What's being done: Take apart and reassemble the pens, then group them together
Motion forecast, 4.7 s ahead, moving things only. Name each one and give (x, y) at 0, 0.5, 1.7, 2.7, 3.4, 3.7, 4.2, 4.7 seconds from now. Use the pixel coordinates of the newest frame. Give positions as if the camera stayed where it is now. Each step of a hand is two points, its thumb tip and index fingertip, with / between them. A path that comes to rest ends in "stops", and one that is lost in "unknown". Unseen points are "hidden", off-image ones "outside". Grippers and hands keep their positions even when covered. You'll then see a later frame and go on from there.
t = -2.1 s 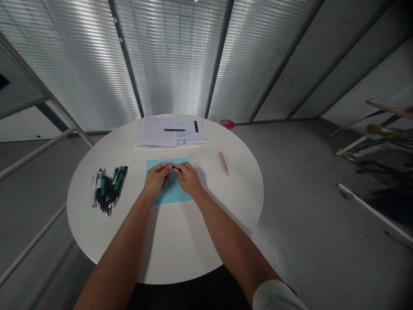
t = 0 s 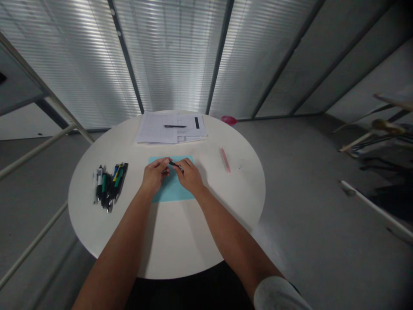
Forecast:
left hand: (170, 161)/(171, 161) (170, 163)/(173, 162) (167, 160)/(169, 158) (164, 160)/(167, 158) (165, 160)/(168, 158) (165, 160)/(167, 157) (164, 160)/(166, 158) (162, 158)/(163, 156)

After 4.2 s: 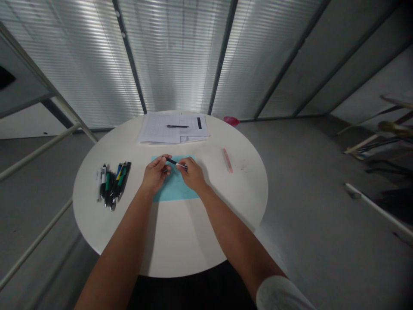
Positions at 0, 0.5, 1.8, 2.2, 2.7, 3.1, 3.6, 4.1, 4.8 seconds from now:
white pen with black grip: (178, 164) (177, 163) (189, 157) (196, 156) (198, 160) (198, 160) (198, 159) (200, 157) (200, 161)
left hand: (166, 159)/(168, 157) (164, 157)/(165, 156) (175, 163)/(174, 159) (163, 164)/(163, 157) stops
right hand: (178, 166)/(178, 165) (180, 165)/(180, 160) (207, 150)/(193, 151) (214, 151)/(203, 155) (214, 151)/(206, 159) (213, 150)/(205, 160) (216, 150)/(206, 159) (208, 147)/(198, 154) (191, 163)/(189, 168)

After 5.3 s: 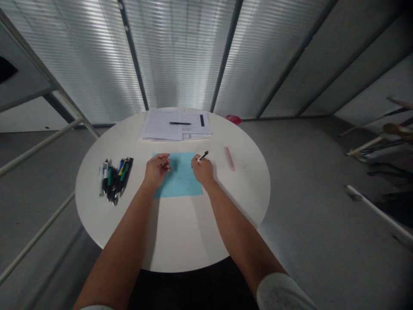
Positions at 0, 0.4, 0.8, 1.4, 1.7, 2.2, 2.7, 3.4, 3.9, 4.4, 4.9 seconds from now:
white pen with black grip: (201, 158) (208, 156) (204, 159) (216, 148) (226, 148) (225, 151) (224, 151) (226, 157) stops
left hand: (167, 162)/(168, 156) (167, 162)/(168, 156) (168, 162)/(169, 156) (167, 162)/(169, 156) (167, 162)/(168, 157) (168, 161)/(169, 156) (168, 161)/(169, 156) (161, 162)/(162, 159) (148, 164)/(148, 163) (145, 163)/(145, 162) (137, 166)/(136, 160)
right hand: (195, 159)/(192, 165) (202, 156)/(200, 153) (202, 150)/(204, 145) (212, 157)/(211, 148) (225, 160)/(221, 150) (226, 160)/(225, 153) (227, 158)/(225, 152) (194, 162)/(190, 162) stops

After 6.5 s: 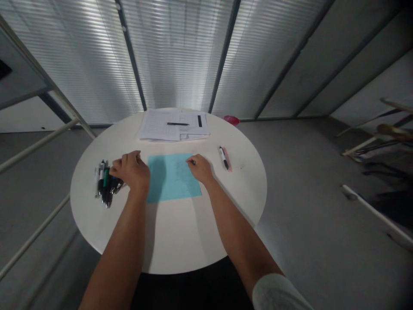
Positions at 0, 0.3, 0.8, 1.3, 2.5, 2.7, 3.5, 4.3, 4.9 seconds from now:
green pen with black grip: hidden (151, 163) (169, 166) (173, 153) (176, 154) stops
small silver pen tip: hidden (136, 168) (152, 170) (154, 151) hidden hidden hidden hidden hidden
left hand: (139, 158)/(140, 153) (168, 161)/(173, 158) (178, 165)/(184, 161) (164, 154)/(166, 157) (162, 153)/(162, 150) stops
right hand: (191, 163)/(186, 162) (189, 158)/(185, 157) (184, 157)/(184, 160) (191, 153)/(191, 154) (191, 153)/(190, 155) (190, 154)/(190, 155) (190, 154)/(191, 152) (189, 155)/(190, 153) (192, 152)/(190, 154)

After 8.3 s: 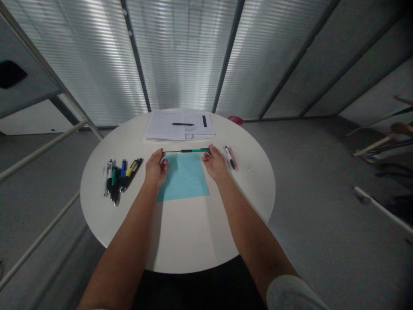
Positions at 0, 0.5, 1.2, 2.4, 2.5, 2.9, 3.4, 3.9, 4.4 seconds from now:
thin ink refill: (172, 152) (171, 152) (172, 153) (176, 154) (176, 154) (179, 155) (176, 154) (186, 158) (187, 159)
left hand: (163, 151)/(162, 151) (161, 151)/(159, 151) (164, 151)/(162, 151) (168, 153)/(166, 152) (169, 153)/(167, 152) (171, 153)/(170, 153) (168, 152)/(166, 152) (180, 158)/(178, 155) (184, 160)/(183, 161)
right hand: (210, 146)/(211, 148) (214, 144)/(215, 147) (214, 144)/(211, 141) (203, 161)/(196, 156) (203, 162)/(196, 157) (195, 160)/(193, 154) (195, 157)/(192, 158) (195, 161)/(192, 159) (187, 161)/(186, 162)

